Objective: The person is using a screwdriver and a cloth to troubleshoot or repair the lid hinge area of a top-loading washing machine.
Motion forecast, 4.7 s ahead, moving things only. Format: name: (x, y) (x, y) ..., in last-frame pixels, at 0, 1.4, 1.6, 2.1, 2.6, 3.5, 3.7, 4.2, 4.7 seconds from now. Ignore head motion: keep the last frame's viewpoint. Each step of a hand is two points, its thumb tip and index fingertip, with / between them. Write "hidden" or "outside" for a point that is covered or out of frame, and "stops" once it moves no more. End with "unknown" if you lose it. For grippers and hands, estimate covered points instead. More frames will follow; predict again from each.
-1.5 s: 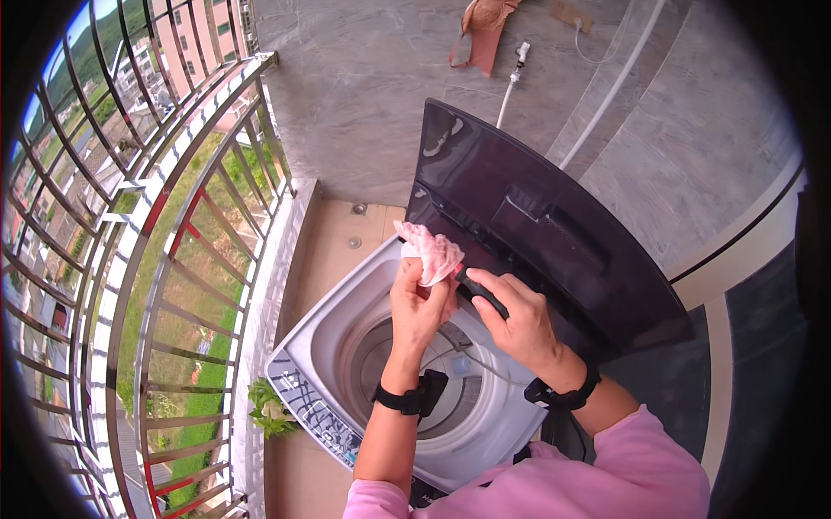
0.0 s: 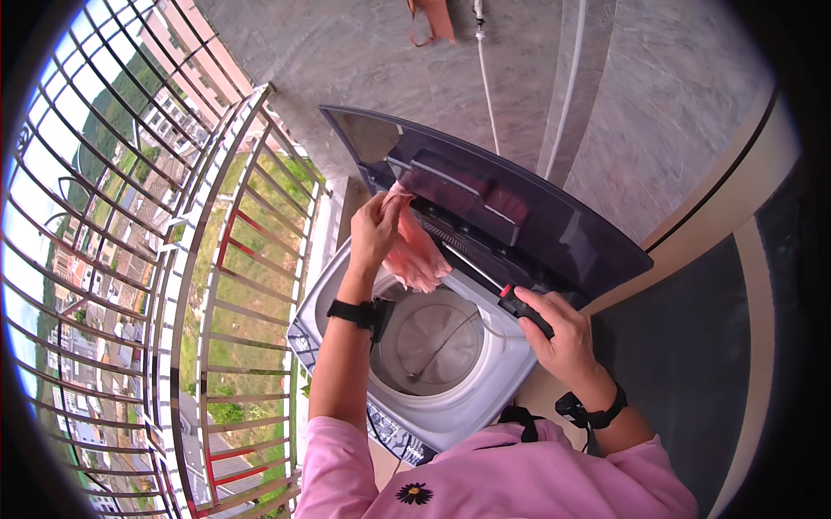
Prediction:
pink cloth: (414, 249) (429, 213) (414, 244) (423, 243) (430, 249) (498, 352) (473, 342) (441, 297) (466, 323)
black and red screwdriver: (512, 298) (449, 211) (455, 214) (464, 214) (482, 222) (565, 368) (577, 367) (562, 349) (539, 328)
left hand: (402, 204)/(402, 202) (449, 229)/(433, 202) (458, 233)/(447, 205) (469, 244)/(464, 213) (483, 257)/(480, 227) (495, 340)/(493, 307) (451, 310)/(452, 295) (473, 307)/(468, 275) (505, 341)/(505, 310)
right hand: (524, 323)/(522, 292) (447, 221)/(450, 204) (462, 224)/(465, 207) (469, 222)/(469, 204) (488, 233)/(490, 215) (572, 382)/(572, 362) (583, 384)/(585, 363) (570, 367)/(571, 347) (540, 347)/(544, 322)

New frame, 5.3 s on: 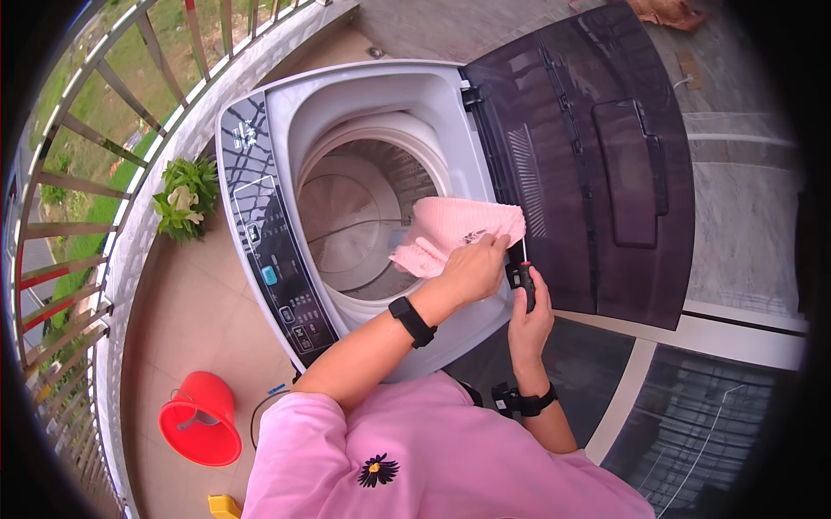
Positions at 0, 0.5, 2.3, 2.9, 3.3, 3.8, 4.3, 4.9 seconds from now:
pink cloth: (452, 228) (441, 227) (443, 191) (434, 194) (440, 197) (437, 198) (437, 164) (441, 156)
black and red screwdriver: (526, 272) (514, 251) (505, 230) (504, 218) (502, 218) (502, 217) (499, 196) (499, 187)
left hand: (494, 267)/(500, 243) (495, 250)/(500, 226) (480, 220)/(484, 187) (482, 213)/(484, 192) (482, 219)/(485, 192) (483, 211)/(483, 184) (469, 193)/(472, 164) (475, 193)/(478, 165)
right hand: (520, 292)/(531, 271) (510, 270)/(522, 248) (501, 251)/(511, 226) (500, 244)/(510, 217) (500, 241)/(509, 215) (498, 239)/(508, 213) (495, 214)/(504, 189) (496, 206)/(506, 178)

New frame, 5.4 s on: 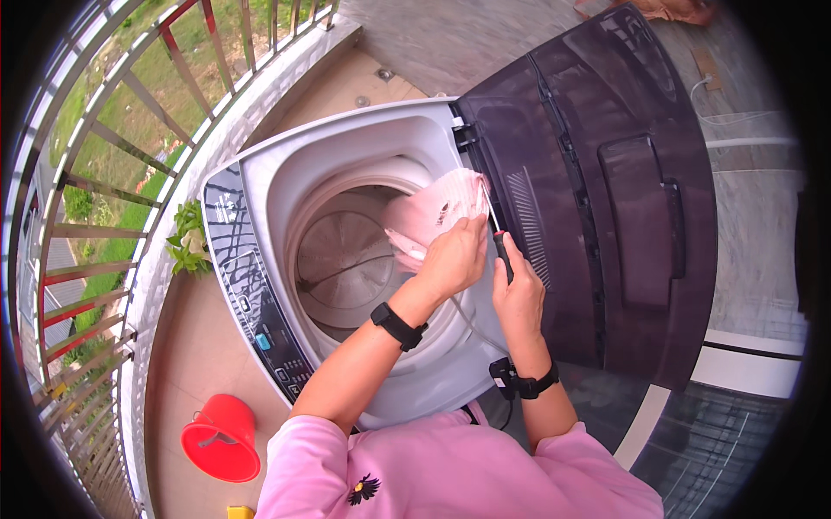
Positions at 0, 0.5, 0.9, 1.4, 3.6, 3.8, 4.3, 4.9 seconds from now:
pink cloth: (435, 211) (443, 224) (435, 205) (462, 259) (469, 251) (472, 237) (475, 250) (464, 236)
black and red screwdriver: (500, 241) (499, 251) (496, 231) (508, 300) (506, 340) (504, 315) (503, 326) (503, 303)
left hand: (479, 247)/(478, 220) (482, 255)/(480, 227) (472, 241)/(470, 210) (490, 306)/(493, 278) (457, 226)/(465, 228) (476, 231)/(473, 215) (473, 240)/(473, 236) (465, 242)/(457, 225)
right hand: (499, 262)/(507, 234) (494, 271)/(504, 242) (497, 252)/(503, 228) (502, 318)/(515, 293) (508, 359)/(516, 336) (499, 339)/(506, 315) (501, 348)/(511, 325) (495, 322)/(510, 296)

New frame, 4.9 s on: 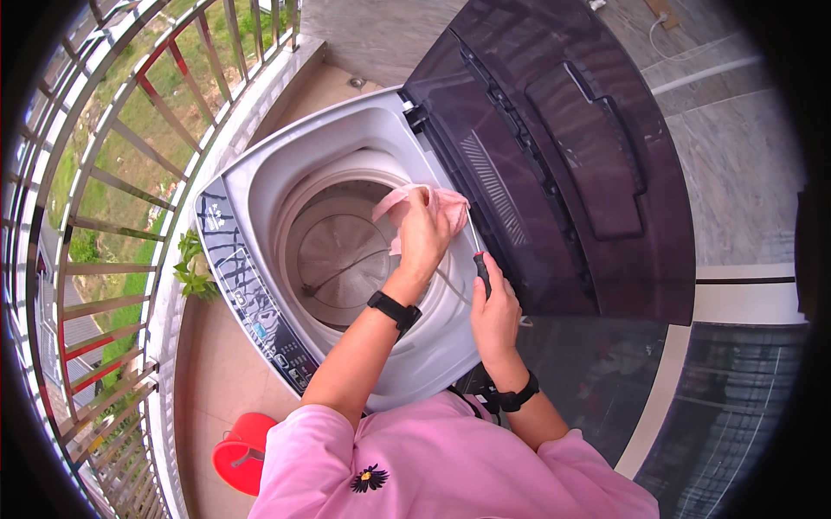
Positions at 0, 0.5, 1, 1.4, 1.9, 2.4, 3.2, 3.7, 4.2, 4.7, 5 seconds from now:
pink cloth: (435, 208) (416, 211) (431, 240) (428, 235) (428, 234) (417, 215) (407, 245) (414, 232) (411, 220) (411, 217) (406, 206)
black and red screwdriver: (480, 262) (478, 254) (491, 284) (495, 268) (492, 271) (478, 246) (484, 286) (486, 264) (480, 234) (456, 259) (415, 261)
left hand: (436, 212)/(427, 199) (449, 219)/(454, 195) (479, 253)/(476, 241) (470, 244)/(471, 231) (464, 241)/(463, 227) (461, 224)/(459, 199) (457, 250)/(442, 229) (468, 235)/(465, 210) (465, 212)/(463, 185) (470, 215)/(465, 192) (462, 206)/(469, 205)
right hand: (476, 282)/(487, 255) (473, 271)/(483, 247) (486, 301)/(498, 274) (493, 285)/(500, 262) (491, 287)/(497, 260) (475, 266)/(485, 242) (484, 304)/(490, 279) (483, 282)/(493, 257) (476, 252)/(484, 234) (443, 253)/(462, 239) (424, 270)/(436, 244)

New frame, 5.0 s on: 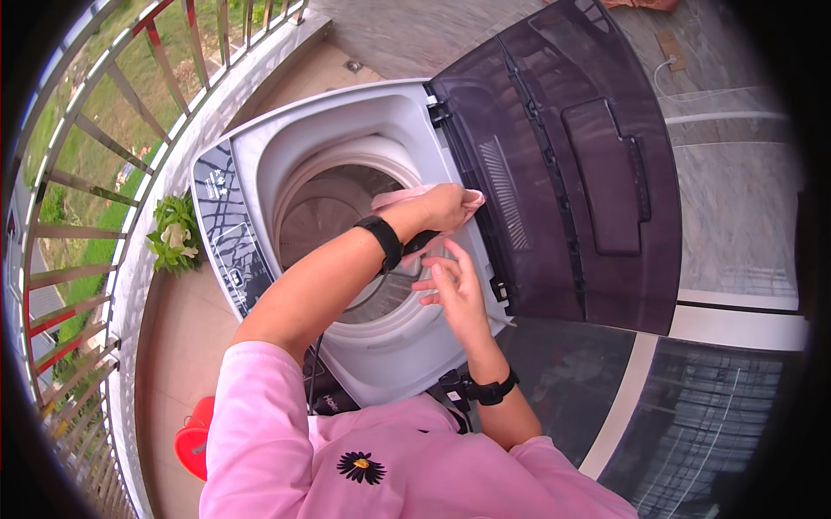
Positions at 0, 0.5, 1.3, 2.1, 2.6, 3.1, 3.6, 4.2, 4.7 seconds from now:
pink cloth: (413, 200) (415, 184) (409, 220) (402, 247) (421, 251) (415, 232) (451, 221) (410, 205) (459, 243)
black and red screwdriver: (415, 256) hidden hidden (499, 312) (478, 306) (463, 276) (466, 251) (478, 240) (485, 299)
left hand: (470, 207)/(474, 207) (457, 188)/(457, 180) (455, 231)/(456, 211) (434, 254)/(443, 229) (470, 303)/(472, 290) (448, 227)/(437, 212) (456, 222)/(465, 199) (457, 214)/(465, 193) (463, 242)/(466, 223)
right hand: (434, 267)/(443, 242) (477, 302)/(478, 284) (460, 309)/(461, 294) (492, 330)/(494, 319) (476, 322)/(473, 309) (462, 290)/(458, 280) (466, 261)/(469, 242) (491, 250)/(480, 233) (481, 317)/(486, 293)

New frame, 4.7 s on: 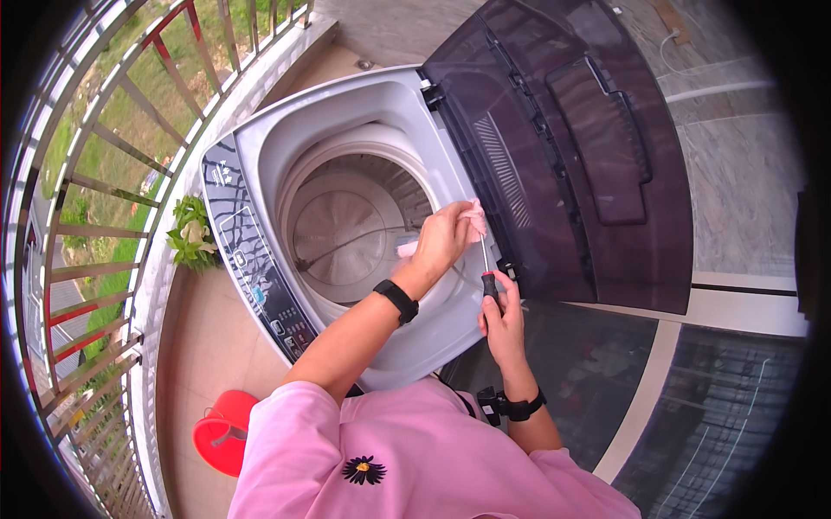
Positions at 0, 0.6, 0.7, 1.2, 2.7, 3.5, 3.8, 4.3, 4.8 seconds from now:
pink cloth: (461, 224) (425, 218) (425, 221) (400, 247) (416, 238) (431, 253) (432, 259) (435, 249) (433, 257)
black and red screwdriver: (490, 282) (505, 302) (505, 294) (504, 286) (512, 298) (502, 303) (505, 300) (503, 285) (508, 298)
left hand: (465, 223)/(468, 204) (478, 228)/(493, 203) (479, 227)/(494, 209) (475, 224)/(480, 208) (476, 237)/(477, 231) (487, 254)/(490, 233) (487, 250)/(485, 231) (485, 247)/(484, 232) (493, 259)/(492, 250)
right hand: (485, 300)/(491, 275) (498, 320)/(509, 296) (498, 313)/(508, 289) (496, 305)/(506, 280) (502, 316)/(514, 293) (499, 323)/(506, 303) (499, 315)/(509, 294) (498, 298)/(508, 277) (504, 312)/(514, 290)

